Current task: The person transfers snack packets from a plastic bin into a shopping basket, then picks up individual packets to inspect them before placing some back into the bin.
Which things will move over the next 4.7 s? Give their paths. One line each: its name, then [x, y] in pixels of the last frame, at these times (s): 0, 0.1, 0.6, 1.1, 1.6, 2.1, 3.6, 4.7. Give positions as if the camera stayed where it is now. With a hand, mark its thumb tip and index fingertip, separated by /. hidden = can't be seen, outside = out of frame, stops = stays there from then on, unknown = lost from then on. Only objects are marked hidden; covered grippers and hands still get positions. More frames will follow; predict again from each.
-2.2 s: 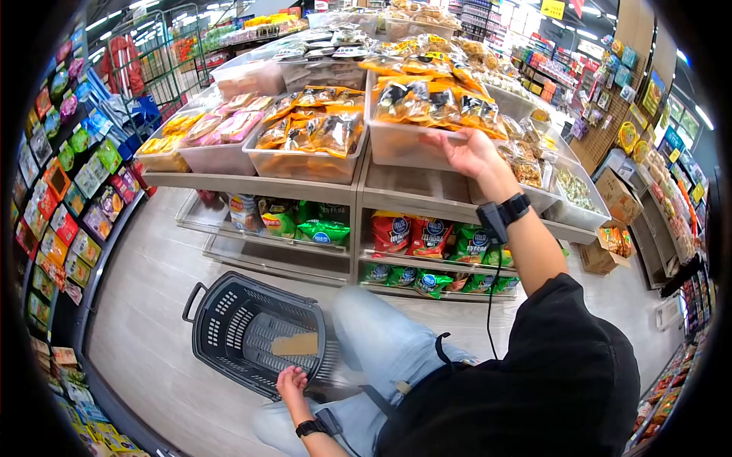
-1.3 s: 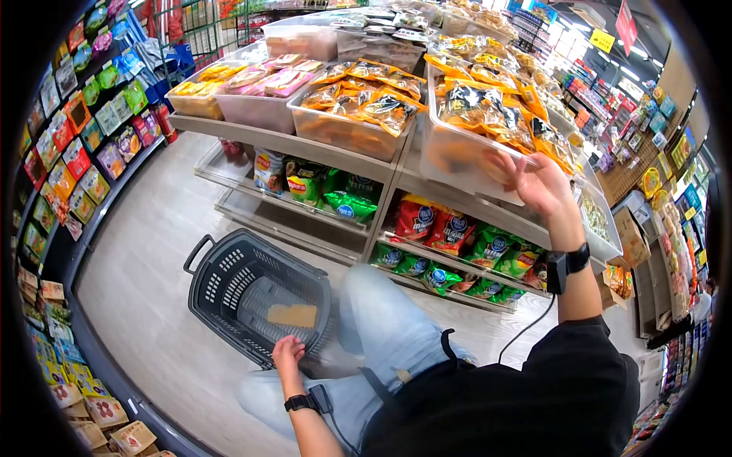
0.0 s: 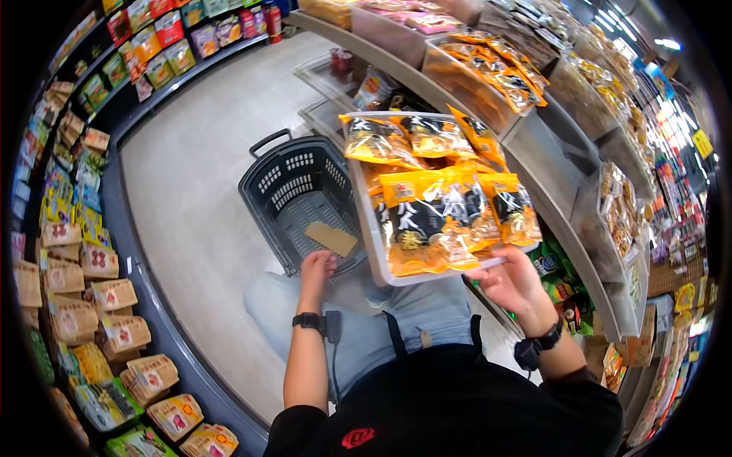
clear plastic bin: [435, 197] [407, 191] [337, 203] [320, 222] [325, 225] [327, 230] [324, 209] [326, 209]
left hand: [324, 252]/[329, 251] [320, 252]/[325, 250] [293, 258]/[297, 256] [299, 253]/[286, 246] [315, 232]/[311, 227] [323, 234]/[320, 233] [298, 197]/[300, 195] [291, 189]/[297, 192]
right hand: [497, 247]/[472, 238] [466, 237]/[443, 229] [376, 225]/[361, 229] [349, 219]/[333, 226] [345, 213]/[334, 228] [345, 215]/[334, 231] [380, 217]/[377, 222] [394, 202]/[391, 208]

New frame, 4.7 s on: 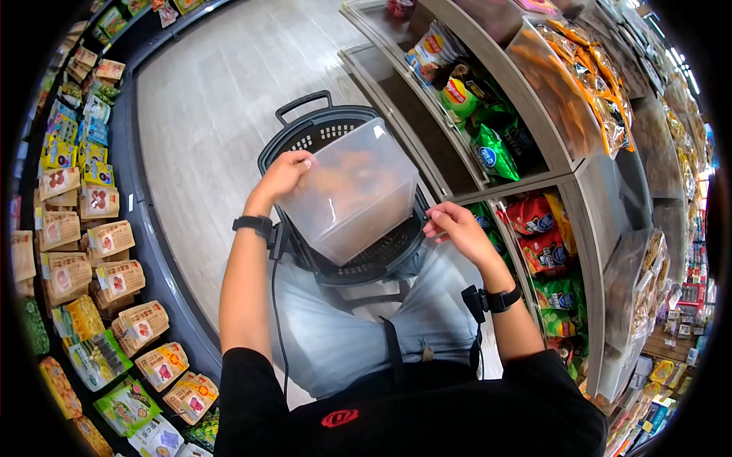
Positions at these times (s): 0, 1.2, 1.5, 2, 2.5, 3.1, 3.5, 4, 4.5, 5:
clear plastic bin: [349, 191] [346, 196] [496, 262] [624, 292] [618, 282] [644, 273] [635, 238] [631, 204] [626, 201] [625, 201]
left hand: [309, 160]/[316, 164] [268, 195]/[272, 191] [393, 385]/[355, 328] [658, 323]/[653, 302] [655, 288]/[660, 285] [669, 290]/[677, 295] [651, 244]/[659, 246] [638, 217]/[642, 214] [633, 211]/[635, 210] [633, 211]/[636, 212]
right hand: [435, 210]/[428, 214] [499, 257]/[486, 254] [553, 294]/[544, 282] [567, 325]/[553, 320] [542, 314]/[527, 310] [537, 312]/[527, 304] [526, 308]/[517, 303] [524, 308]/[516, 304] [529, 308]/[520, 304] [648, 317]/[655, 311]

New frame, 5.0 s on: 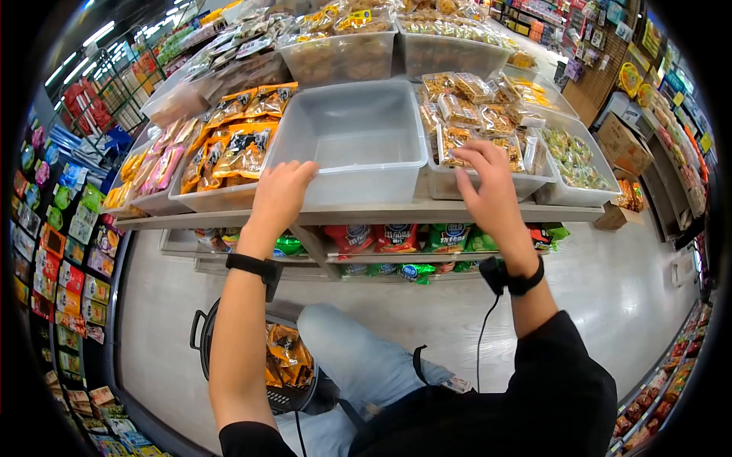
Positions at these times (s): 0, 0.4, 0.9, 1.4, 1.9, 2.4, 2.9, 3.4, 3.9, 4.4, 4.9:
clear plastic bin: [349, 139] [349, 139] [349, 139] [349, 139] [349, 139] [349, 139] [349, 139] [349, 144] [343, 125] [336, 56] [161, 321]
left hand: [307, 176]/[313, 168] [308, 174]/[310, 166] [310, 172]/[318, 164] [314, 175]/[322, 166] [312, 176]/[323, 161] [260, 396]/[259, 389] outside [268, 379]/[269, 373] [262, 393]/[263, 386] [279, 389]/[283, 384] [291, 380]/[297, 380]
right hand: [462, 170]/[458, 154] [437, 137]/[430, 129] [443, 130]/[436, 123] [437, 120]/[429, 100] [438, 119]/[433, 101] [326, 224]/[313, 214] [166, 354]/[158, 352] [350, 176]/[363, 167] [368, 130]/[372, 132] [447, 131]/[436, 118] [165, 368]/[169, 363]

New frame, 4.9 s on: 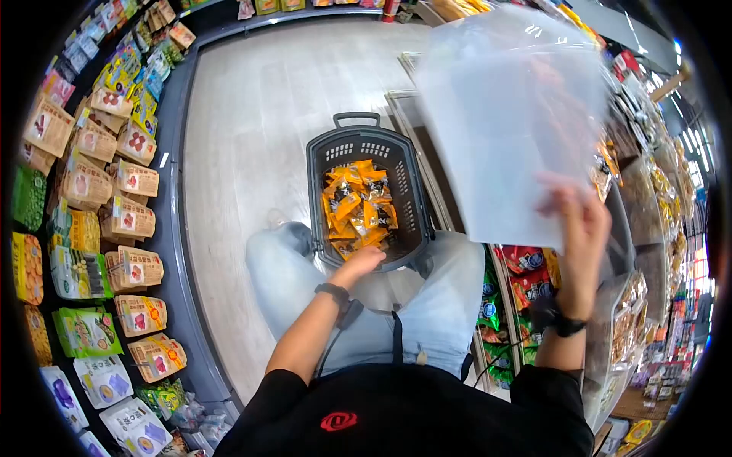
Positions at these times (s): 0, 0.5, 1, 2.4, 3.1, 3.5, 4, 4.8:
clear plastic bin: [515, 131] [354, 115] [347, 116] [349, 124] stops
orange snack packet: hidden hidden hidden [375, 207] [397, 234] [409, 243] [418, 251] [416, 252]
left hand: [384, 252]/[381, 257] [366, 219]/[366, 218] [359, 213]/[354, 213] [356, 206]/[351, 204] [386, 234]/[387, 228] [402, 250]/[398, 236] [412, 264]/[405, 248] [410, 262]/[404, 248]
right hand: [563, 186]/[547, 179] [358, 149]/[360, 145] [358, 145]/[356, 136] [376, 199]/[377, 195] [418, 237]/[413, 213] [423, 252]/[428, 224] [428, 249]/[430, 231] [428, 255]/[432, 230]

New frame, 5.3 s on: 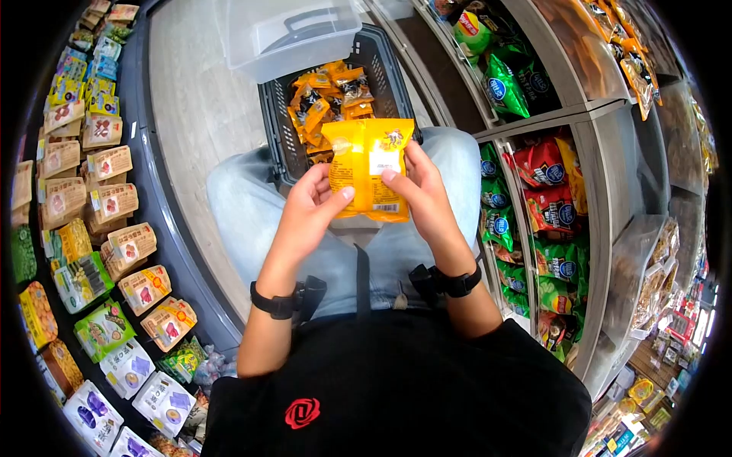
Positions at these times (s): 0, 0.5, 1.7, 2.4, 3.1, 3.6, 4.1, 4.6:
orange snack packet: [368, 168] [357, 152] [270, 49] stops
orange snack packet: hidden hidden hidden [305, 110] [296, 85] [319, 91] [321, 83] [328, 92]
left hand: [351, 186]/[348, 167] [318, 154]/[338, 142] [241, 73]/[230, 57] [225, 81]/[223, 73] [294, 94]/[288, 64] [321, 116]/[316, 97] [319, 117]/[315, 101] [318, 115]/[320, 108]
right hand: [383, 170]/[382, 136] [375, 158]/[370, 118] [272, 43]/[278, 31] [309, 104]/[308, 104] [334, 74]/[326, 76] [363, 76]/[347, 69] [336, 115]/[352, 89] [339, 126]/[350, 103]

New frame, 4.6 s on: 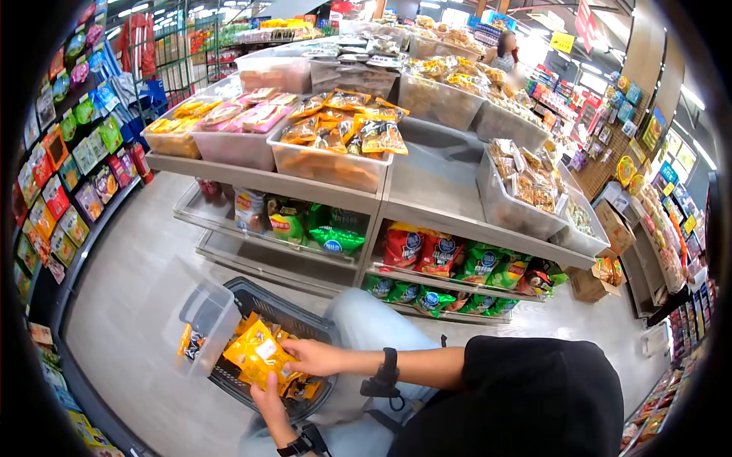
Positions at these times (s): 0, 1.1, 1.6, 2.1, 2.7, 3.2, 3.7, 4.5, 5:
orange snack packet: [261, 354] [256, 366] [254, 366] [251, 366] [254, 355] [254, 367] [253, 368] stops
left hand: [269, 370]/[265, 365] [272, 378]/[270, 370] [272, 379]/[269, 369] [265, 383]/[259, 377] [257, 372]/[253, 361] [260, 379]/[252, 368] [260, 380]/[250, 369] [256, 383]/[255, 371] [253, 386]/[253, 370]
right hand: [287, 367]/[277, 349] [270, 364]/[271, 364] [271, 364]/[272, 361] [271, 364]/[275, 358] [275, 357]/[280, 354] [272, 365]/[270, 363] [272, 367]/[268, 362] [270, 375]/[268, 366] [268, 377]/[266, 369]

